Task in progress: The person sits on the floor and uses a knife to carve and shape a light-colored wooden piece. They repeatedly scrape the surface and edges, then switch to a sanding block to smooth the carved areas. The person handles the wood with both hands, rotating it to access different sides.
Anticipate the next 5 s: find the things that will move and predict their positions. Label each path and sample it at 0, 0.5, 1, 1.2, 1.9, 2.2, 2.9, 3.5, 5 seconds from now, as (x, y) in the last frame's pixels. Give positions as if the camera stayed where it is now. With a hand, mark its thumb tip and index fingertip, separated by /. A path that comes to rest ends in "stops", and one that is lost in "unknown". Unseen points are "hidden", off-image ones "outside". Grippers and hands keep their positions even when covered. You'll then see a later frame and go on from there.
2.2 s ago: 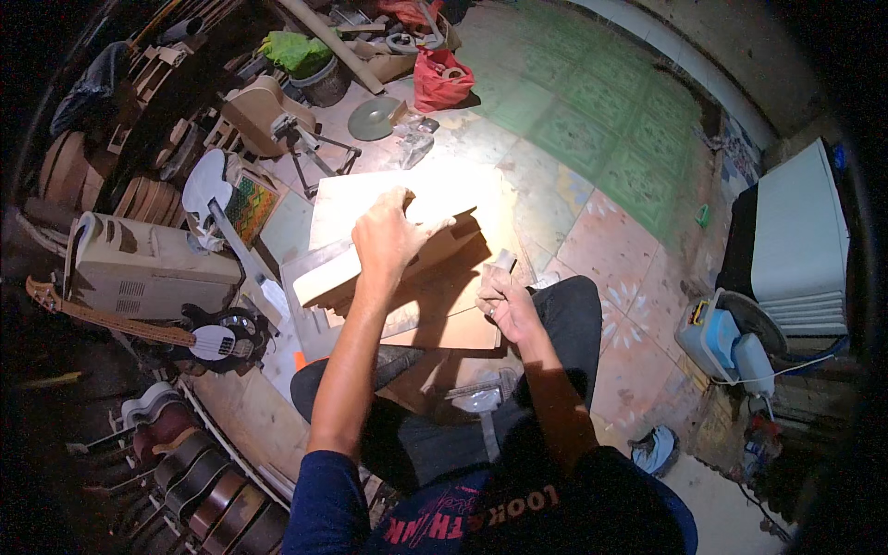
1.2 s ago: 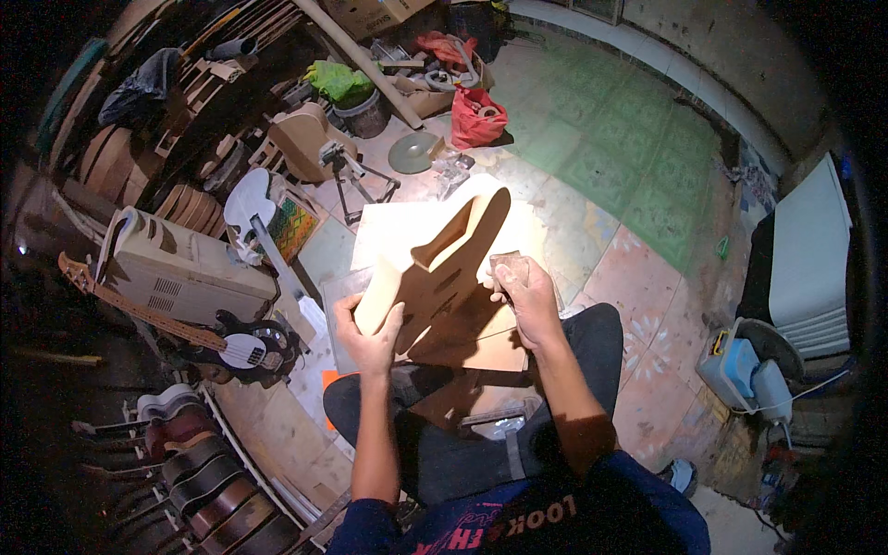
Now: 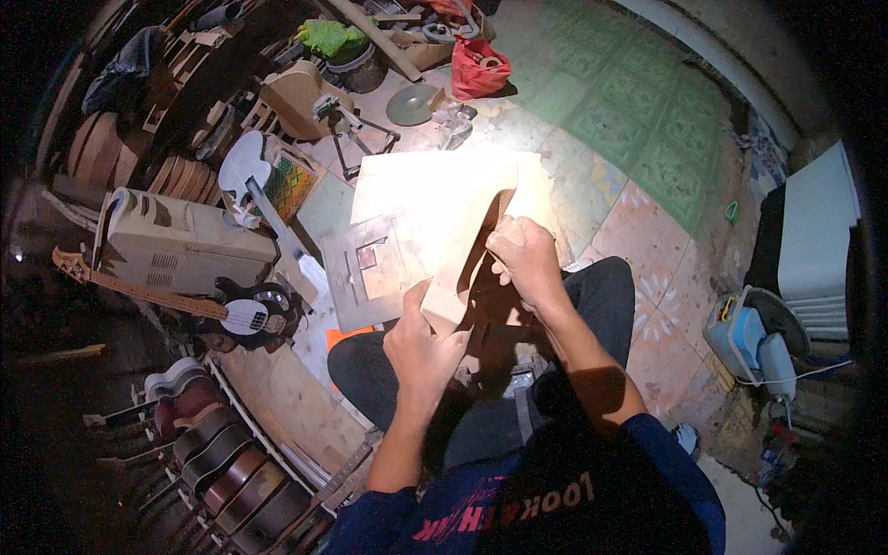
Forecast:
light wooden guitar body: (469, 239) (467, 238) (457, 236) (449, 232) (467, 237) stops
small folded sandpaper piece: (497, 236) (488, 249) (473, 247) (468, 263) (478, 245) (474, 262) (485, 247) (473, 269) (489, 235)
left hand: (466, 315)/(425, 286) (464, 308)/(425, 282) (453, 301)/(408, 277) (451, 293)/(403, 274) (465, 314)/(420, 284) stops
right hand: (487, 234)/(494, 239) (478, 245)/(488, 249) (471, 241)/(479, 246) (460, 263)/(462, 266) (473, 246)/(485, 254) (468, 264)/(482, 274) (478, 251)/(486, 261) (467, 268)/(478, 271) (480, 240)/(491, 248)

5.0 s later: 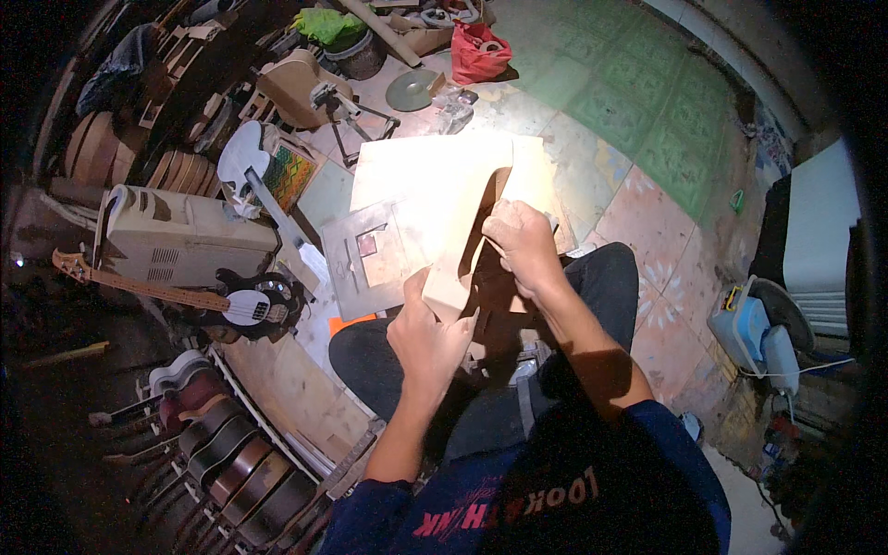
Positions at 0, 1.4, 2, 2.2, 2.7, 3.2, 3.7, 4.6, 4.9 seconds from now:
light wooden guitar body: (475, 222) (475, 227) (472, 228) (469, 225) (474, 219) (473, 217) (469, 215) (436, 192) (440, 202)
small folded sandpaper piece: (491, 219) (487, 241) (477, 260) (476, 255) (485, 240) (485, 228) (481, 229) hidden hidden
left hand: (467, 303)/(425, 274) (477, 303)/(432, 279) (474, 300)/(428, 276) (472, 300)/(426, 277) (473, 298)/(429, 269) (468, 295)/(423, 266) (466, 296)/(419, 266) (422, 265)/(389, 247) (431, 271)/(394, 246)
right hand: (481, 225)/(493, 233) (478, 252)/(490, 254) (471, 270)/(479, 272) (472, 258)/(481, 261) (479, 241)/(490, 248) (479, 229)/(488, 237) (471, 240)/(476, 241) (469, 256)/(445, 196) (472, 272)/(440, 215)

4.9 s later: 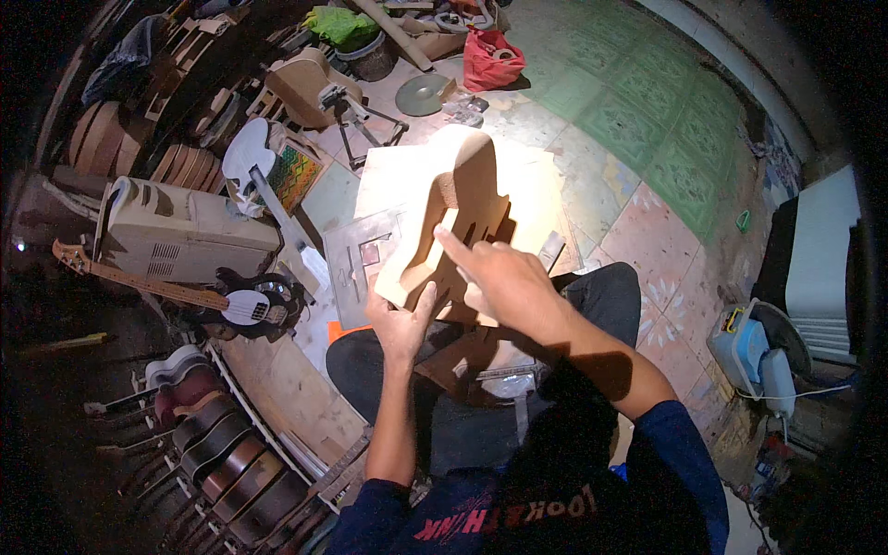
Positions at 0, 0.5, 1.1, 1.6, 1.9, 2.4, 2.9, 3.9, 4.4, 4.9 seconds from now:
light wooden guitar body: (447, 215) (457, 236) (468, 256) (464, 262) (470, 263) (471, 265) (481, 266) (478, 265) (472, 266) (461, 264)
small folded sandpaper piece: hidden (490, 276) (473, 308) (460, 321) (464, 332) (466, 334) (473, 333) (473, 335) (470, 337) (461, 337)
left hand: (433, 285)/(397, 258) (444, 301)/(410, 259) (463, 329)/(424, 290) (461, 329)/(420, 290) (466, 333)/(429, 294) (468, 331)/(433, 295) (477, 337)/(438, 293) (475, 338)/(435, 296) (474, 338)/(432, 295) (463, 339)/(421, 292)
right hand: (476, 289)/(446, 230) (485, 281)/(484, 269) (458, 312)/(470, 303) (449, 322)/(461, 319) (456, 330)/(468, 328) (459, 332)/(471, 330) (467, 329)/(480, 324) (464, 332)/(478, 329) (464, 332)/(474, 330) (454, 334)/(462, 325)

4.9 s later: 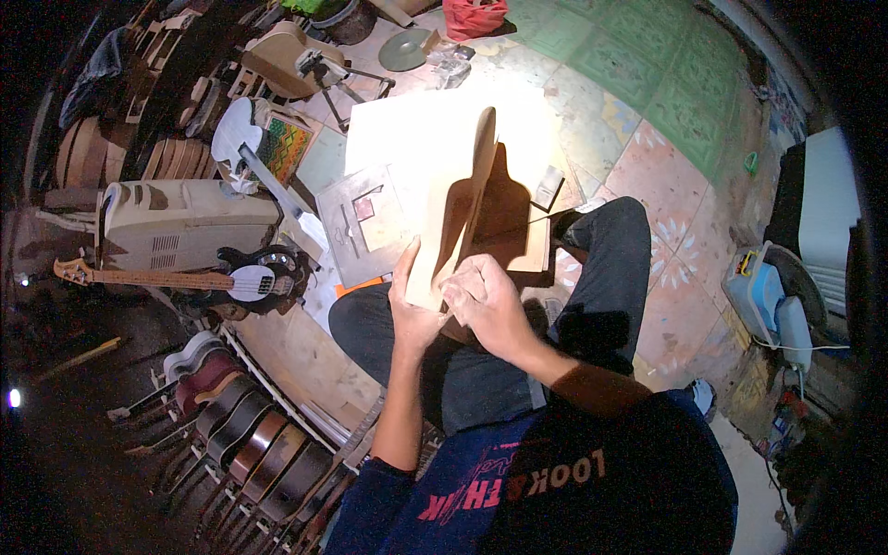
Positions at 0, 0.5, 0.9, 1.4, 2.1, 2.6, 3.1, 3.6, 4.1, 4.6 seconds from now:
light wooden guitar body: (454, 205) (464, 206) (466, 204) (465, 205) (478, 202) (484, 201) (477, 201) (476, 204) (466, 202) (448, 202)
small folded sandpaper piece: (459, 282) (465, 271) (464, 274) (461, 273) (476, 258) (482, 258) (485, 244) (489, 248) (493, 253) (496, 257)
left hand: (463, 284)/(415, 239) (464, 277)/(427, 238) (463, 274)/(428, 238) (463, 273)/(430, 237) (473, 276)/(435, 238) (473, 272)/(444, 238) (473, 283)/(439, 238) (476, 289)/(434, 238) (468, 286)/(452, 246) (448, 281)/(435, 248)
right hand: (452, 278)/(460, 269) (459, 269)/(468, 264) (454, 275)/(462, 269) (453, 274)/(462, 270) (464, 264)/(471, 258) (468, 268)/(476, 263) (476, 249)/(490, 241) (495, 302)/(476, 250) (498, 297)/(471, 260) (485, 260)/(483, 246)

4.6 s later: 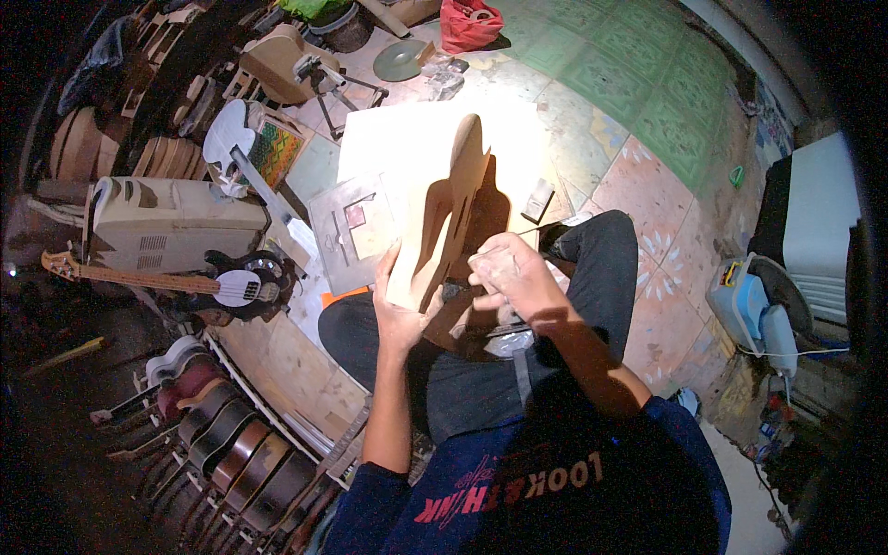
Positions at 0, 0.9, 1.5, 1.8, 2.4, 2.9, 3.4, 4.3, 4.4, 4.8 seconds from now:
light wooden guitar body: (441, 211) (457, 206) (461, 210) (467, 209) (478, 207) (454, 209) (429, 177) (443, 199) (450, 196) (445, 161)
small folded sandpaper piece: (488, 265) (470, 249) (468, 254) (470, 255) (480, 246) (492, 249) (504, 252) (534, 204) (524, 194) (478, 197)
left hand: (440, 289)/(428, 256) (459, 286)/(423, 245) (460, 288)/(428, 248) (464, 283)/(427, 244) (471, 286)/(431, 242) (460, 288)/(430, 248) (425, 242)/(390, 209) (433, 215)/(394, 179) (440, 218)/(402, 182) (452, 219)/(413, 181)
right hand: (477, 268)/(475, 254) (453, 256)/(466, 251) (457, 264)/(465, 264) (460, 261)/(471, 262) (466, 255)/(478, 257) (473, 297)/(454, 253) (507, 273)/(507, 242) (529, 219)/(547, 214) (526, 209)/(534, 199) (494, 238)/(468, 179)

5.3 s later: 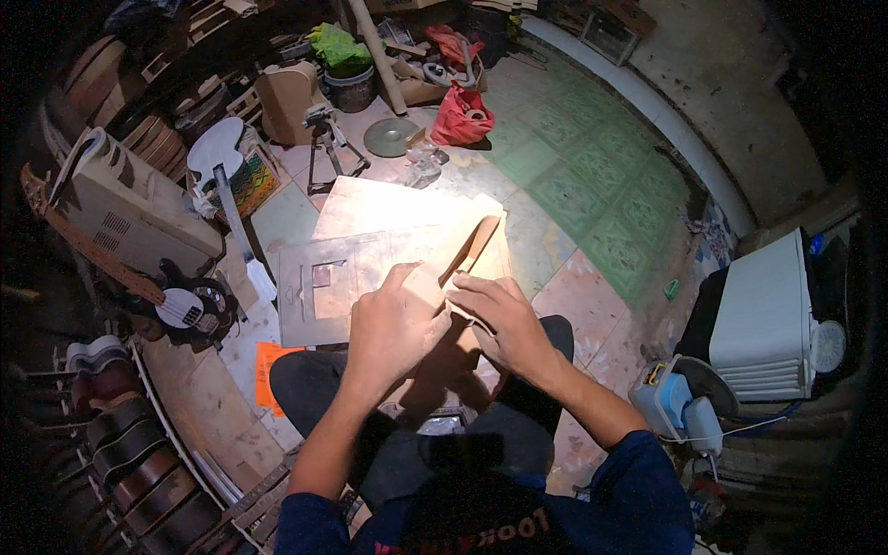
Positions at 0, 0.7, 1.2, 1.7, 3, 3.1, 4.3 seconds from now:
right hand: (475, 324)/(456, 288) (483, 310)/(456, 286) (487, 308)/(463, 278) (488, 309)/(467, 278) (485, 302)/(467, 282) (481, 311)/(462, 290) (489, 305)/(468, 286)

